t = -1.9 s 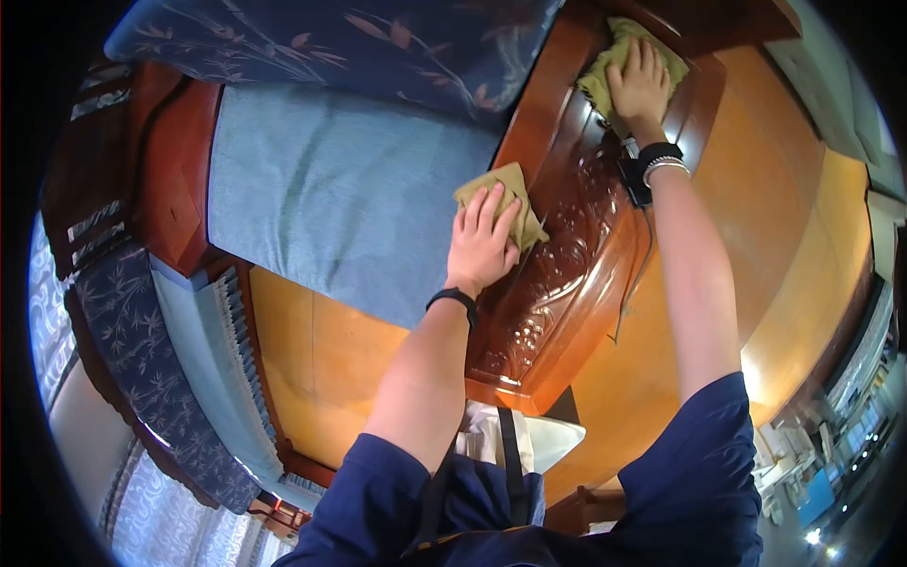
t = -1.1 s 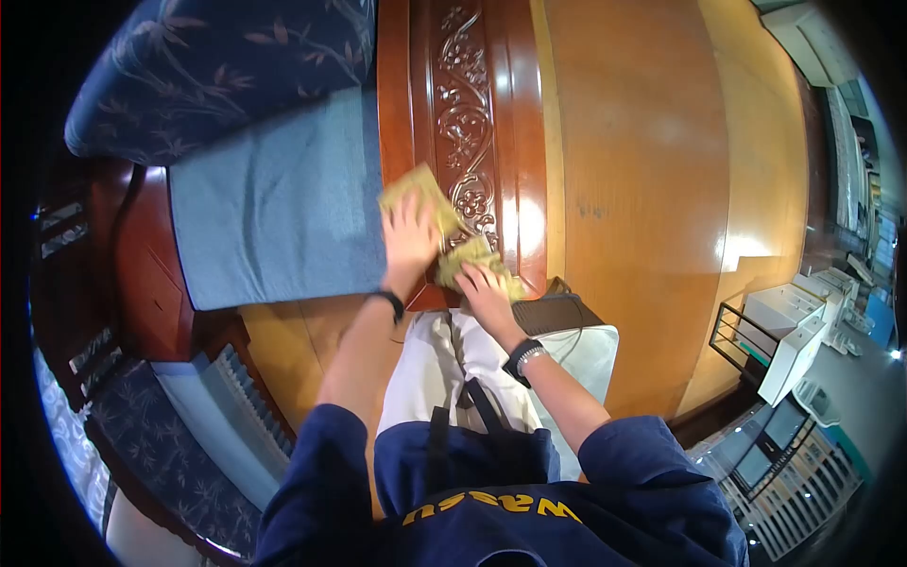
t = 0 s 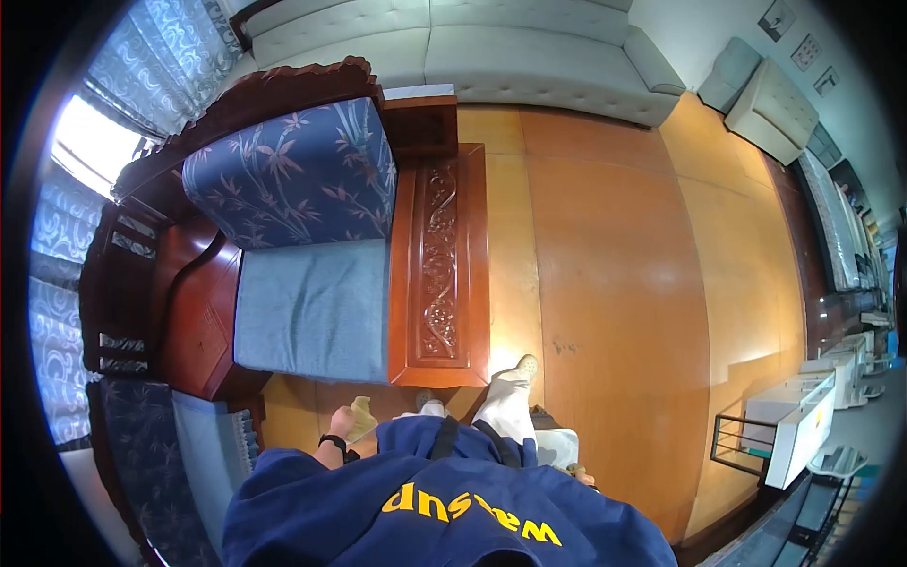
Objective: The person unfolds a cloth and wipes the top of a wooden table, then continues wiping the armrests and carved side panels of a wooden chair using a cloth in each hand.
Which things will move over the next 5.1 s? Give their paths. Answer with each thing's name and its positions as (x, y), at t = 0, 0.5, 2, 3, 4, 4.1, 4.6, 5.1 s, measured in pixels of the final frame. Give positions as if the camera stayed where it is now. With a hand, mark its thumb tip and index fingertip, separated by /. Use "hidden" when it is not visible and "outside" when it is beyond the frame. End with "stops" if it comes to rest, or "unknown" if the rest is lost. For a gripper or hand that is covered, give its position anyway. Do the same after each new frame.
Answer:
yellow-tan cloth: (361, 418) (480, 316) (424, 100) (403, 107) (403, 108) (404, 107) (451, 106) (407, 104)
olive green cloth: (575, 472) (637, 377) (609, 221) (484, 97) (513, 101) (517, 104) (525, 109) (524, 118)
left hand: (355, 412)/(351, 410) (473, 320)/(465, 307) (420, 103)/(412, 98) (417, 104)/(400, 102) (415, 104)/(399, 101) (419, 104)/(403, 101) (464, 111)/(457, 96) (411, 103)/(398, 98)
right hand: (568, 467)/(572, 474) (644, 371)/(646, 369) (613, 212)/(614, 213) (491, 95)/(485, 90) (518, 101)/(515, 95) (522, 103)/(520, 97) (528, 107)/(526, 102) (528, 119)/(527, 111)

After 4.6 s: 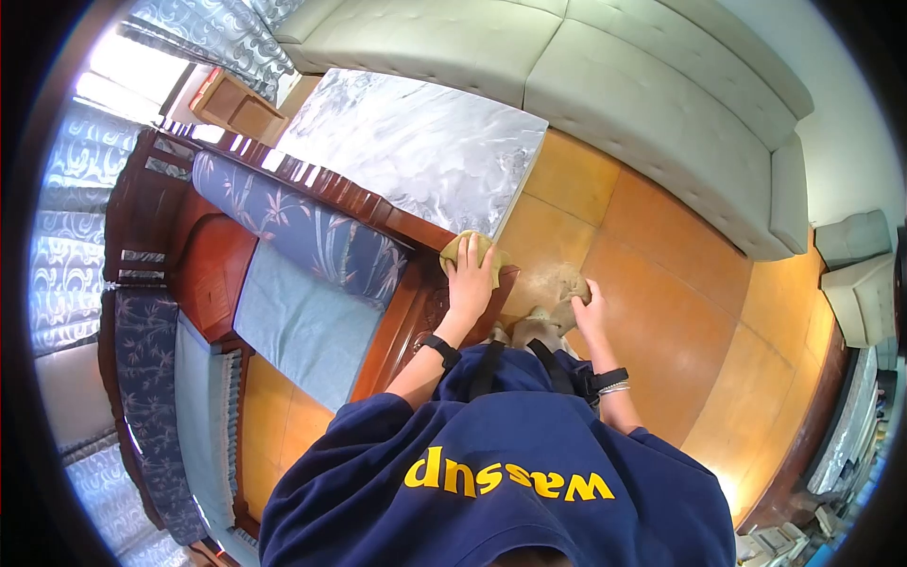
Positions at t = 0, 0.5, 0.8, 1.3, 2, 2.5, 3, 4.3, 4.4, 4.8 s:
yellow-tan cloth: (472, 257) (420, 222) (422, 222) (461, 244) (314, 178) (312, 169) (340, 176) (300, 166) stops
olive green cloth: (571, 295) (558, 314) (570, 332) (575, 313) (467, 227) (423, 227) (433, 234) (352, 185) (369, 192) (351, 182)
left hand: (487, 270)/(487, 244) (426, 223)/(414, 205) (428, 223)/(416, 205) (468, 246)/(457, 230) (308, 168)/(285, 161) (323, 164)/(294, 155) (354, 181)/(338, 160) (294, 163)/(273, 163) stops
right hand: (575, 297)/(582, 281) (561, 322)/(570, 303) (571, 340)/(583, 324) (578, 317)/(586, 300) (486, 231)/(472, 214) (439, 262)/(414, 244) (456, 252)/(434, 237) (349, 185)/(335, 176) (370, 193)/(352, 182) (357, 183)/(344, 181)

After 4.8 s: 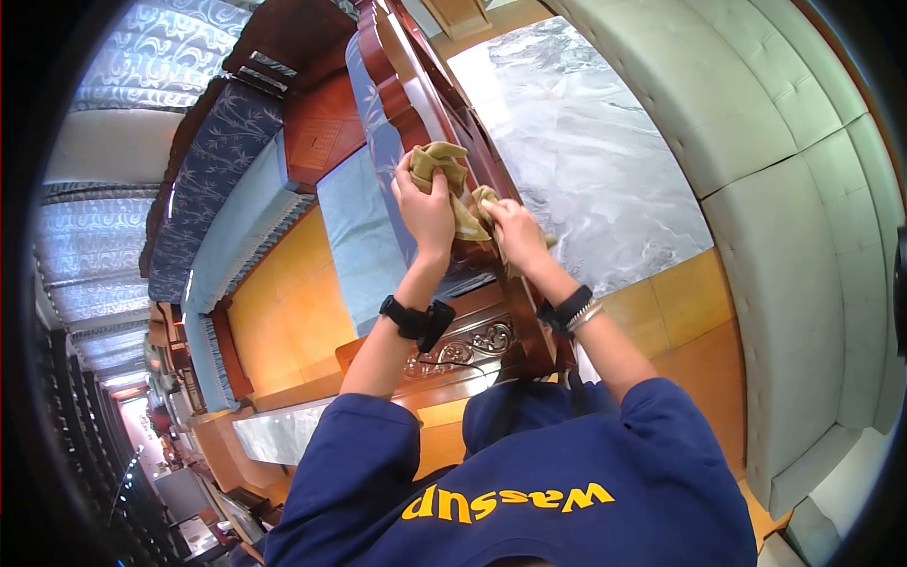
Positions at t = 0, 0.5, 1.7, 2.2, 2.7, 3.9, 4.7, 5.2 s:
yellow-tan cloth: (442, 174) (441, 175) (440, 172) (440, 172) (425, 249) (523, 311) (451, 388) (435, 437)
olive green cloth: (490, 213) (500, 233) (497, 225) (504, 244) (522, 341) (545, 362) (530, 355) (523, 328)
left hand: (437, 170)/(414, 153) (437, 169)/(416, 153) (432, 170)/(412, 156) (434, 170)/(411, 155) (409, 242)/(392, 229) (539, 313)/(494, 292) (448, 377)/(457, 378) (435, 436)/(435, 436)
right hand: (495, 218)/(483, 205) (506, 244)/(493, 228) (500, 230)/(488, 215) (510, 255)/(497, 235) (524, 363)/(508, 350) (534, 390)/(520, 378) (518, 381)/(514, 370) (503, 342)/(502, 331)

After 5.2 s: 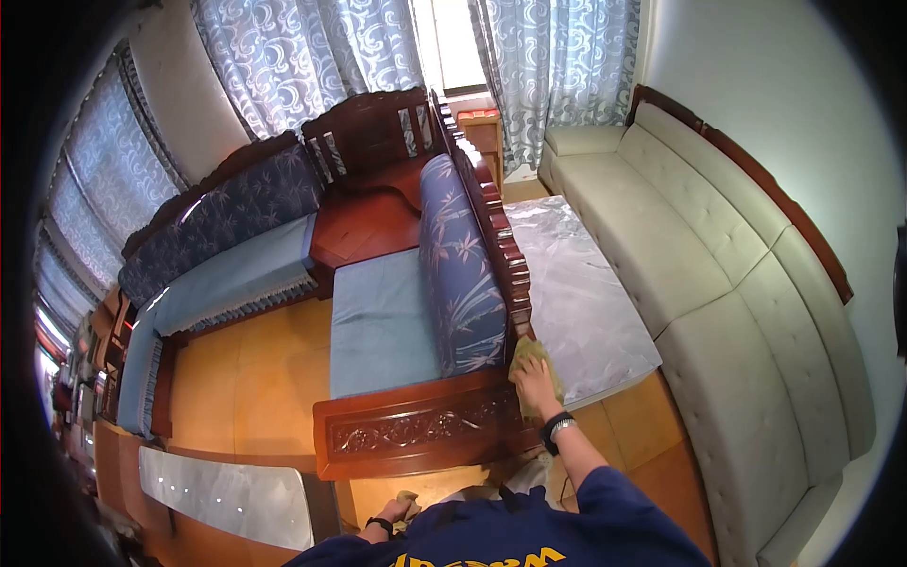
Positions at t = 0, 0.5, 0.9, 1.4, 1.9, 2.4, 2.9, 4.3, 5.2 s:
yellow-tan cloth: (408, 503) (406, 504) (404, 505) (398, 518) (379, 538) (366, 539) (331, 531) (342, 425) (462, 390)
olive green cloth: (533, 369) (539, 387) (534, 377) (534, 386) (559, 511) outside outside (481, 430) (490, 373)
right hand: (516, 379)/(515, 373) (529, 408)/(527, 400) (523, 389)/(521, 382) (527, 403)/(524, 396) (569, 498)/(570, 498) (582, 565)/(576, 563) outside (469, 432)/(486, 423) (492, 385)/(498, 368)

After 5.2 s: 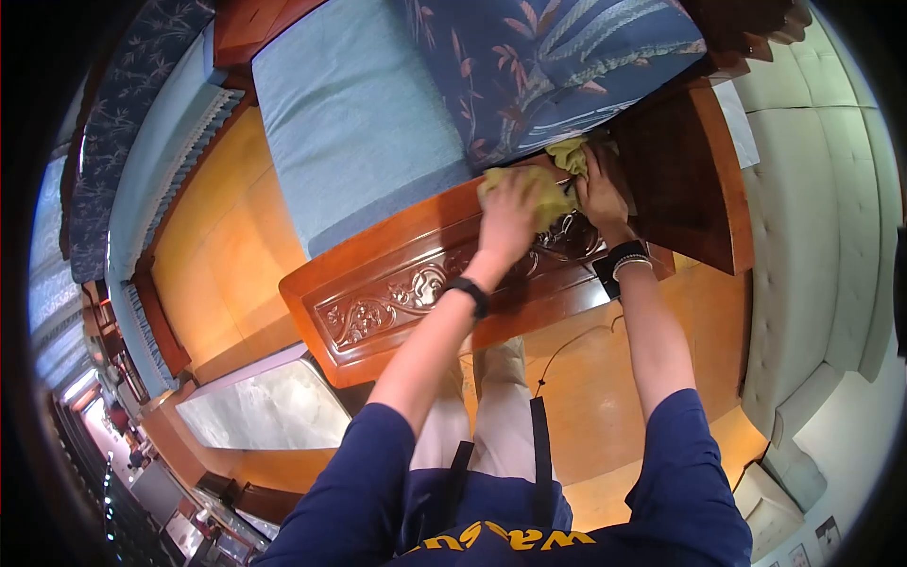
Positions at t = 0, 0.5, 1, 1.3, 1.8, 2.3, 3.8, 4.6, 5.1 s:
yellow-tan cloth: (527, 196) (434, 244) (296, 310) (319, 350) (452, 334) (564, 296) (343, 362) (468, 284) (483, 293)
olive green cloth: (570, 155) (570, 208) (354, 294) (368, 345) (607, 278) (652, 257) (423, 323) (637, 268) (617, 278)
left hand: (533, 216)/(533, 179) (444, 263)/(430, 227) (309, 324)/(290, 300) (337, 367)/(319, 343) (464, 362)/(466, 326) (561, 322)/(585, 295) (353, 377)/(333, 352) (487, 299)/(462, 266) (487, 315)/(503, 283)
right hand: (577, 179)/(584, 146) (548, 217)/(561, 191) (341, 313)/(333, 292) (358, 369)/(346, 348) (583, 298)/(604, 276) (644, 265)/(665, 248) (423, 344)/(420, 320) (640, 269)/(657, 253) (614, 286)/(632, 270)

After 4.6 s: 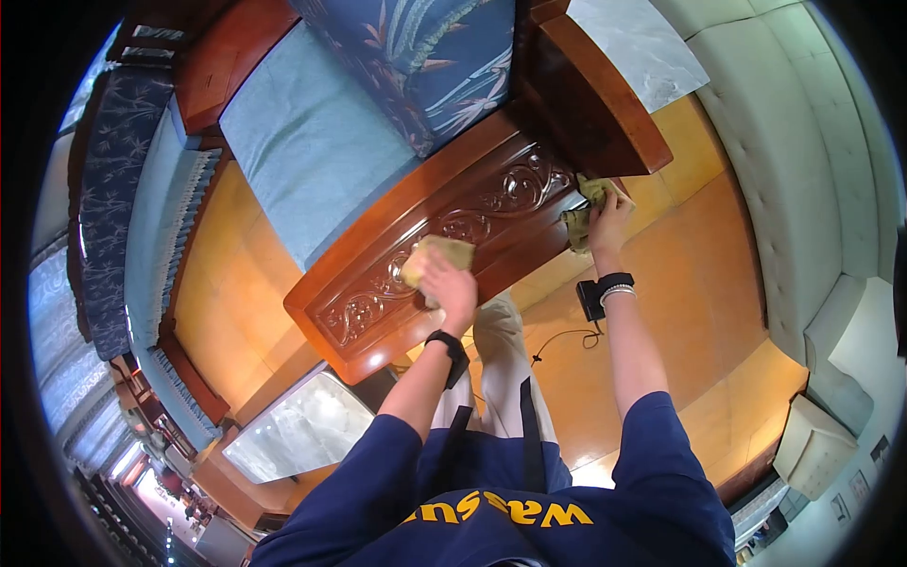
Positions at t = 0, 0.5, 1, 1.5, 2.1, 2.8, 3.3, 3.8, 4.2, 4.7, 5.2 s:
yellow-tan cloth: (437, 262) (449, 266) (361, 320) (332, 346) (396, 256) (400, 290) (313, 348) (297, 336) (338, 249) (411, 232) (323, 359)
olive green cloth: (592, 208) (573, 222) (438, 302) (384, 325) (482, 215) (463, 251) (347, 334) (355, 259) (477, 155) (466, 180) (347, 321)
left hand: (458, 272)/(426, 247) (458, 285)/(462, 253) (367, 339)/(361, 310) (343, 360)/(333, 337) (422, 259)/(396, 238) (412, 308)/(418, 288) (323, 357)/(308, 341) (303, 334)/(295, 327) (349, 246)/(344, 233) (427, 249)/(434, 234) (340, 363)/(341, 349)
right hand: (596, 208)/(608, 189) (572, 231)/(585, 212) (436, 323)/(423, 301) (378, 344)/(359, 327) (482, 242)/(467, 210) (458, 272)/(449, 241) (349, 357)/(329, 345) (363, 285)/(340, 262) (480, 183)/(465, 148) (466, 204)/(449, 176) (345, 341)/(328, 326)

